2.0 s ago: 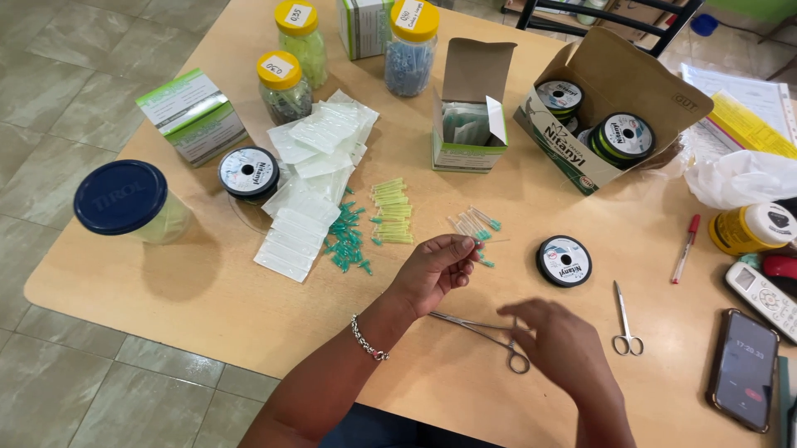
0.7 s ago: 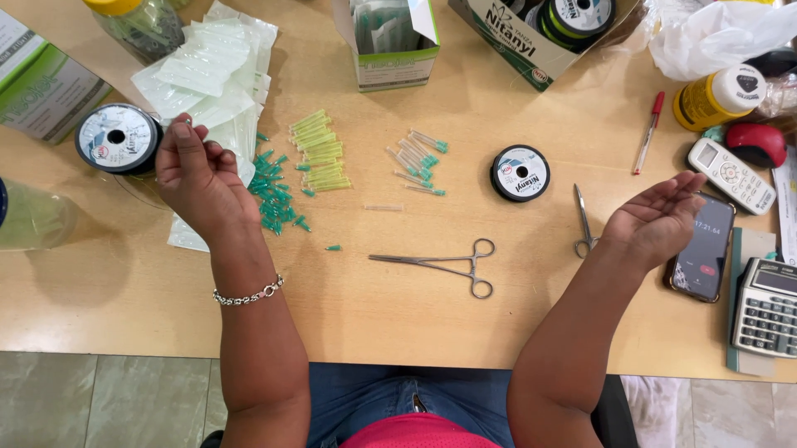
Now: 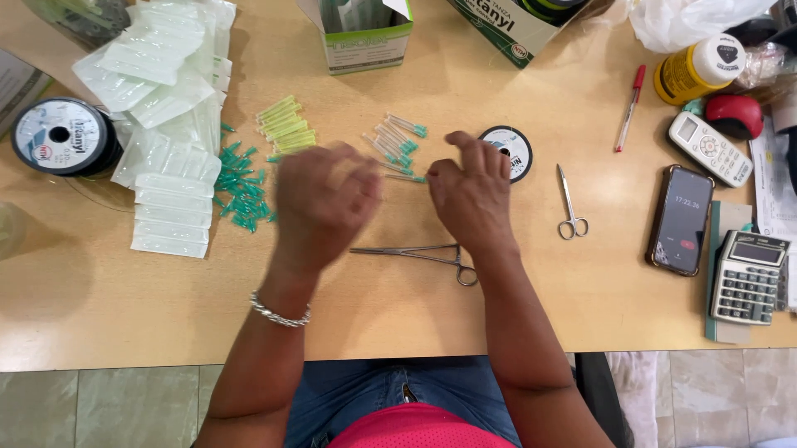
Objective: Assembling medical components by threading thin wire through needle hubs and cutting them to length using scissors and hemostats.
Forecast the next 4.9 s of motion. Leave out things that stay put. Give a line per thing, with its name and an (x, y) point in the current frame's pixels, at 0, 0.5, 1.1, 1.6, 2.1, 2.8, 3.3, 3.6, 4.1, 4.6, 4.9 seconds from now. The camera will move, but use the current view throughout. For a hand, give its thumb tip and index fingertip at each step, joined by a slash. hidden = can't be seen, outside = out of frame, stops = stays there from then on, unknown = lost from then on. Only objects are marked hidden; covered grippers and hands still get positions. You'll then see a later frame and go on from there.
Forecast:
thin nylon thread with fine needle: hidden hidden (401, 192) (413, 197) stops
left hand: (365, 168)/(365, 158) (408, 194)/(397, 204) (400, 187)/(398, 180) (406, 198)/(407, 199) (408, 213)/(407, 205) stops
right hand: (433, 173)/(440, 173) (406, 194)/(423, 201) (407, 195)/(414, 190) (416, 191)/(441, 171) (416, 190)/(431, 169) (414, 188)/(420, 196) (419, 184)/(424, 190) (418, 187)/(422, 193) (414, 189)/(419, 194) (416, 188)/(418, 193) (419, 183)/(414, 189)

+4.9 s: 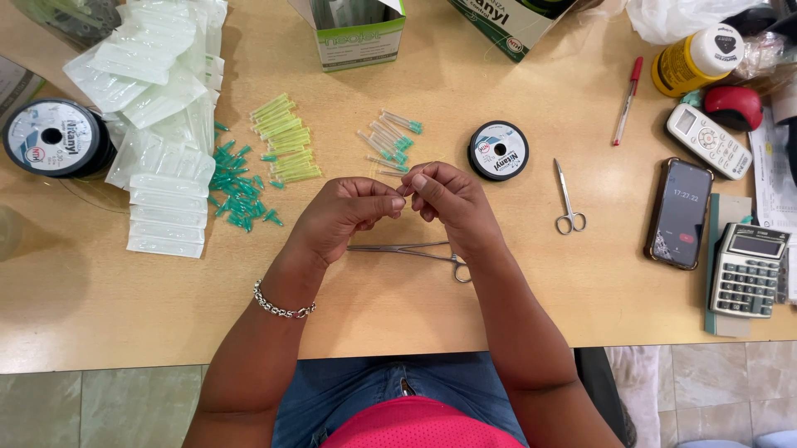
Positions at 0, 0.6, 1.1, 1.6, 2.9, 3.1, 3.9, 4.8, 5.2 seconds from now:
small steel scissors: (567, 204) (567, 204) (567, 204) (562, 204) (401, 243) (372, 238) (374, 219) (567, 206) (560, 206)
thin nylon thread with fine needle: (406, 195) (406, 195) (405, 194) (341, 153) (354, 156) (365, 161) (372, 164) (358, 158) (369, 163)
left hand: (402, 205)/(401, 201) (402, 206)/(401, 202) (400, 200)/(399, 197) (335, 148)/(333, 147) (346, 154)/(344, 157) (357, 159)/(356, 162) (366, 163)/(365, 165) (351, 155)/(349, 158) (363, 162)/(363, 163)
right hand: (416, 178)/(411, 183) (414, 178)/(410, 184) (415, 179)/(412, 180) (559, 221)/(558, 212) (376, 272)/(389, 246) (356, 274)/(359, 250) (354, 251)/(366, 243) (572, 223)/(572, 217) (563, 214)/(562, 206)

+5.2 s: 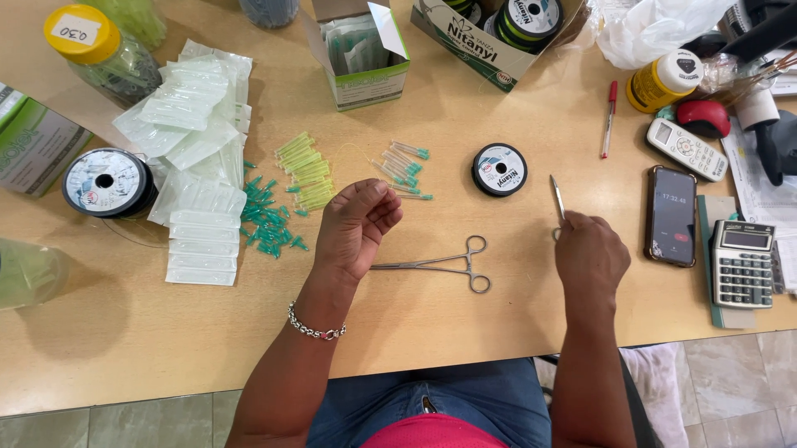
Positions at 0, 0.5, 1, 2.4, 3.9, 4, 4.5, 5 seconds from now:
thin nylon thread with fine needle: (387, 187) (413, 197) (423, 210) (427, 212) (415, 205) (411, 203) (390, 176) (346, 175)
left hand: (383, 186)/(382, 187) (407, 201)/(409, 200) (419, 214)/(420, 213) (424, 220)/(425, 219) (410, 208)/(412, 207) (405, 206)/(408, 204) (382, 175)/(383, 172) (339, 175)/(340, 172)
right hand: (566, 222)/(563, 215) (423, 182)/(413, 182) (422, 194)/(415, 196) (424, 194)/(422, 196) (428, 195)/(419, 193) (428, 197)/(419, 194) (473, 276)/(465, 242) (482, 295)/(475, 263)

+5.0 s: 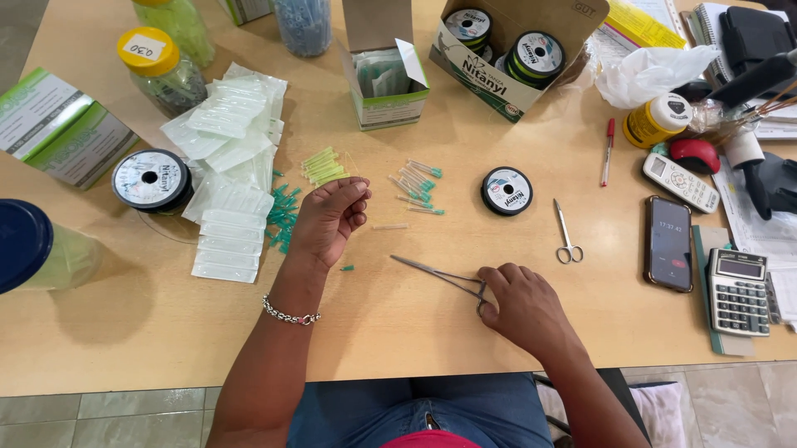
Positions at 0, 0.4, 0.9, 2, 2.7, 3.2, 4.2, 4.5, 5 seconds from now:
long steel hemostat: (448, 277) (456, 284) (459, 287) (398, 226) (398, 225) (400, 221) (402, 231) (396, 235) (404, 227)
thin nylon thread with fine needle: (370, 185) (362, 184) (356, 179) (378, 189) (381, 192) (378, 190) (380, 191) (350, 177) (378, 196)
left hand: (364, 185)/(364, 183) (358, 184)/(359, 180) (353, 182)/(355, 177) (373, 186)/(370, 180) (377, 195)/(376, 189) (374, 194)/(373, 188) (373, 190)/(374, 185) (343, 176)/(347, 172) (374, 192)/(373, 190)
right hand: (489, 309)/(483, 278) (494, 315)/(493, 289) (501, 316)/(497, 295) (444, 256)/(390, 268) (451, 254)/(397, 269) (449, 249)/(409, 273) (452, 257)/(400, 279) (439, 274)/(394, 287) (465, 245)/(400, 279)

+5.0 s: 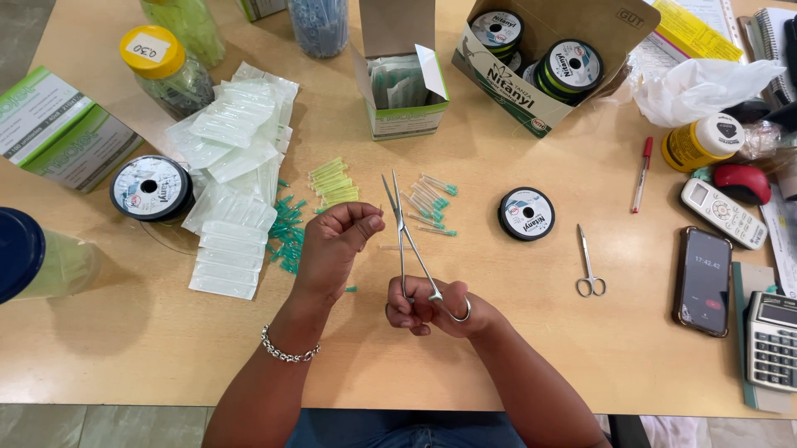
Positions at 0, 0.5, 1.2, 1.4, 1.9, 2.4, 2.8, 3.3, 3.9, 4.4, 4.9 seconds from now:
long steel hemostat: (411, 254) (407, 253) (406, 255) (405, 255) (404, 257) (402, 257) (402, 259) (401, 257) (400, 257) (461, 282) (516, 299)
thin nylon thread with fine needle: (385, 220) (390, 221) (387, 222) (386, 221) (386, 222) (382, 223) (384, 223) (384, 222) (383, 221) (366, 214) (364, 207)
left hand: (380, 217)/(380, 214) (389, 222)/(386, 219) (384, 220)/(383, 218) (384, 220)/(383, 218) (384, 223)/(382, 219) (380, 223)/(379, 219) (381, 223)/(380, 218) (380, 223)/(378, 218) (380, 223)/(378, 219) (361, 215)/(365, 201) (358, 208)/(360, 200)
right hand: (474, 286)/(403, 311) (472, 285)/(404, 314) (461, 281)/(410, 313) (454, 282)/(415, 313) (457, 280)/(414, 315) (447, 286)/(418, 314) (451, 284)/(414, 316) (441, 288)/(417, 314) (442, 289)/(417, 313) (462, 351)/(481, 314) (549, 341)/(551, 290)

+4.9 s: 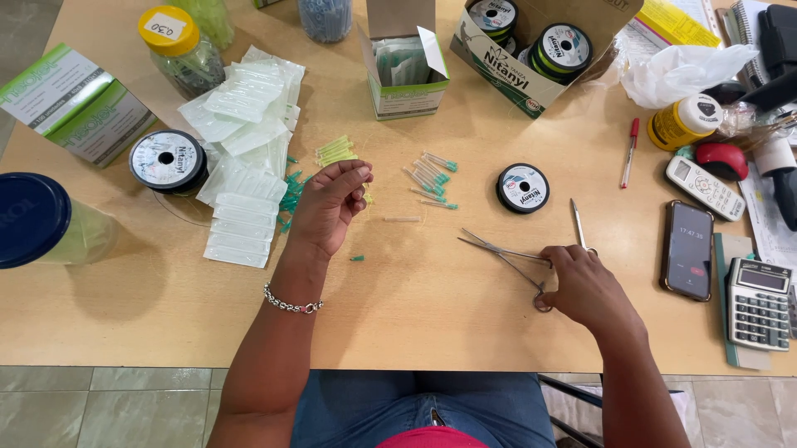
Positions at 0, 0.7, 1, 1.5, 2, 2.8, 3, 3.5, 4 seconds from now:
long steel hemostat: (513, 263) (528, 256) stops
thin nylon thread with fine needle: (371, 171) (398, 192) (404, 196) (404, 189) (403, 201) (419, 205) (436, 215) (426, 208) (415, 206)
left hand: (366, 171)/(367, 165) (396, 197)/(394, 191) (402, 204)/(400, 199) (396, 194)/(401, 189) (399, 190)/(399, 182) (415, 203)/(418, 189) (428, 224)/(434, 212) (421, 210)/(424, 195) (410, 198)/(413, 184)
right hand: (544, 303)/(545, 256) (402, 171)/(393, 169) (412, 165)/(414, 184) (408, 180)/(409, 183) (410, 211)/(408, 214) (425, 214)/(427, 212) (444, 202)/(445, 200) (432, 216)/(431, 215) (426, 221)/(425, 220)

